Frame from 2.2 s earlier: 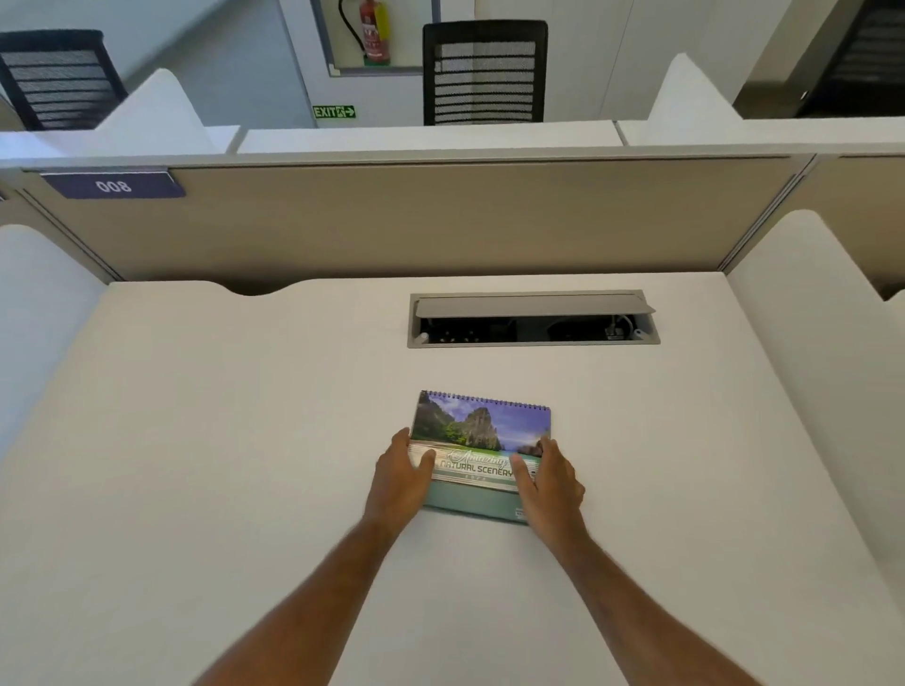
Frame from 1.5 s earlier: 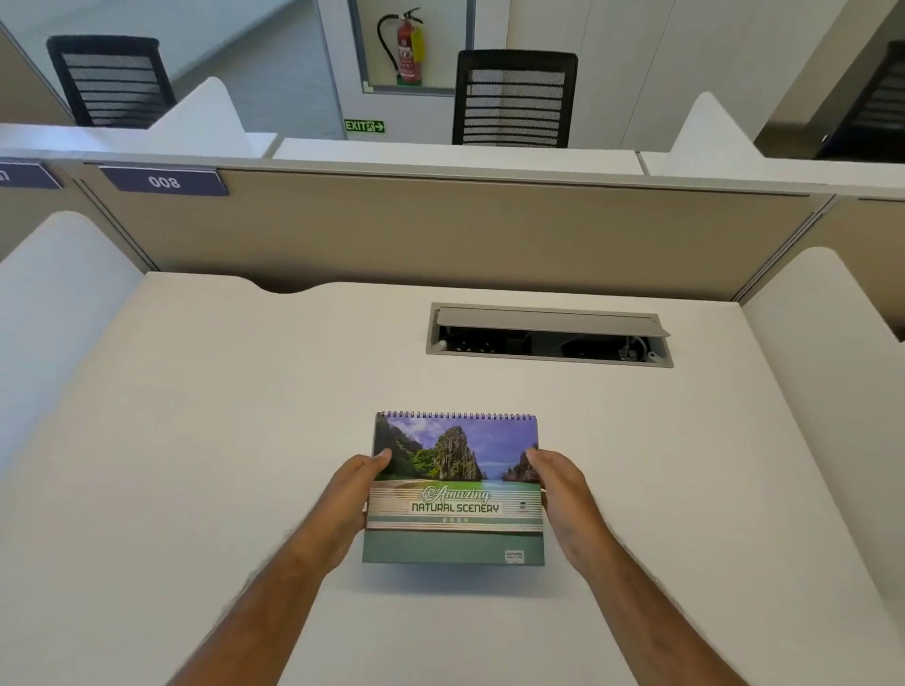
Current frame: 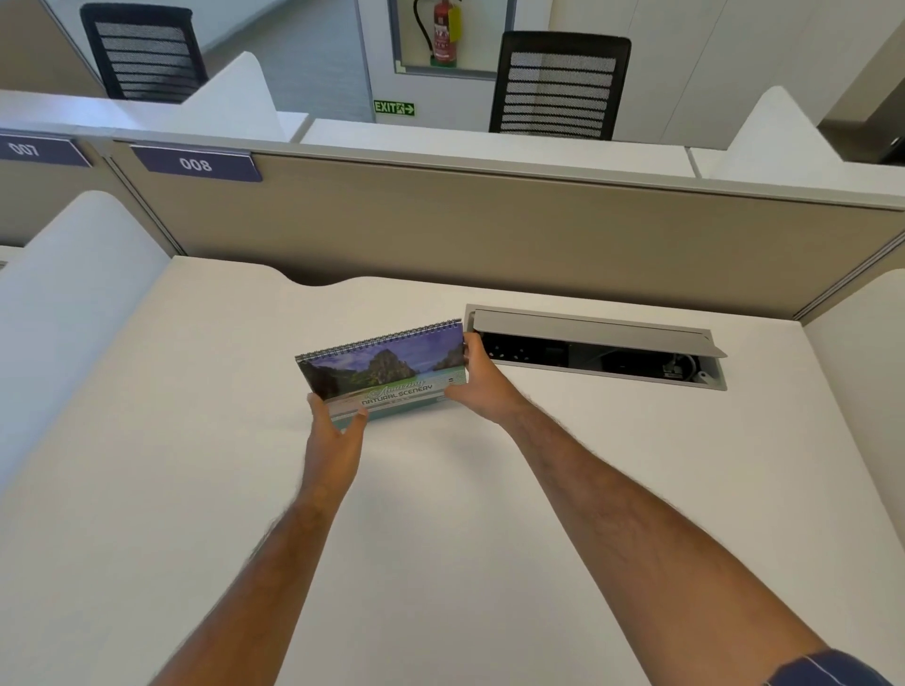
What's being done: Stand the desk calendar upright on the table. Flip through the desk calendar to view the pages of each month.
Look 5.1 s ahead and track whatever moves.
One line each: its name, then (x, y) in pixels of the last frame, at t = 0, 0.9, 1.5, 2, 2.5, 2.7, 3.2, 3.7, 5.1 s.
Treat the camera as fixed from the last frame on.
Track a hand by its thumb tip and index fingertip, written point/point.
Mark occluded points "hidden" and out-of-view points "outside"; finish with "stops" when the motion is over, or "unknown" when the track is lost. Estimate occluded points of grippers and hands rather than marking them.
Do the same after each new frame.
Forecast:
spiral-bound desk calendar: (387, 373) (387, 387) (385, 375) (386, 371) (387, 374) (386, 377) (388, 389) (390, 391) (386, 375)
left hand: (362, 410)/(320, 389) (321, 414)/(319, 418) (263, 365)/(279, 363) (270, 344)/(280, 344) (337, 415)/(328, 391) (331, 419)/(319, 404) (323, 417)/(319, 420) (284, 399)/(330, 396) (337, 414)/(318, 402)
right hand: (450, 394)/(453, 345) (462, 325)/(445, 341) (492, 315)/(448, 345) (490, 316)/(447, 347) (489, 321)/(449, 348) stops

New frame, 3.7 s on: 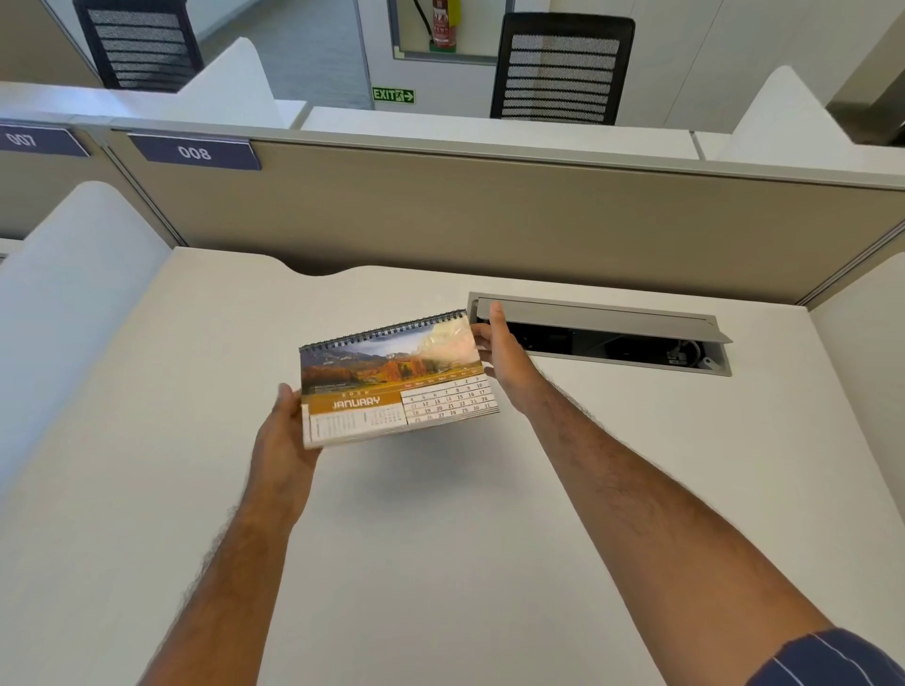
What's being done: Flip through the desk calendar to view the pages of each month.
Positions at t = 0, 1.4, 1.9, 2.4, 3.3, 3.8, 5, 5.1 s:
left hand: (288, 388)/(334, 385) (342, 402)/(323, 391) (329, 395)/(326, 390) (248, 355)/(312, 350) (298, 369)/(292, 362) (344, 402)/(315, 378) (329, 399)/(331, 399) (325, 401)/(333, 399)

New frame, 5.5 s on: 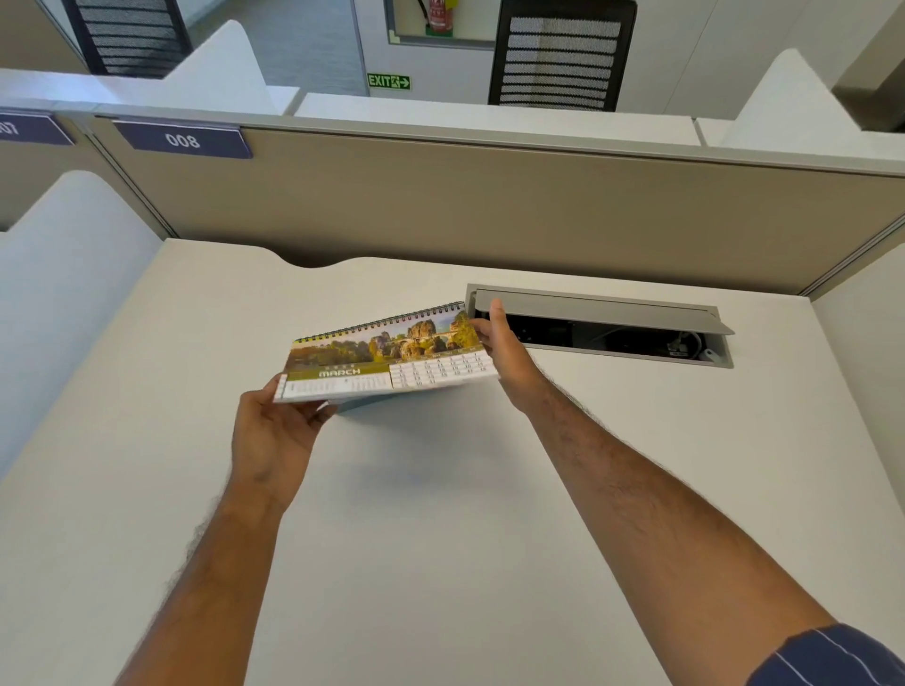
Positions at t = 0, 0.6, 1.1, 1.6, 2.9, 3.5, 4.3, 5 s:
spiral-bound desk calendar: (386, 358) (387, 353) (387, 356) (387, 366) (387, 356) (386, 355) (390, 376) (388, 352)
left hand: (279, 387)/(309, 366) (276, 339)/(299, 328) (349, 395)/(334, 380) (329, 400)/(330, 406) (277, 337)/(299, 334) (343, 393)/(325, 376) (293, 374)/(338, 376) (255, 329)/(310, 326)

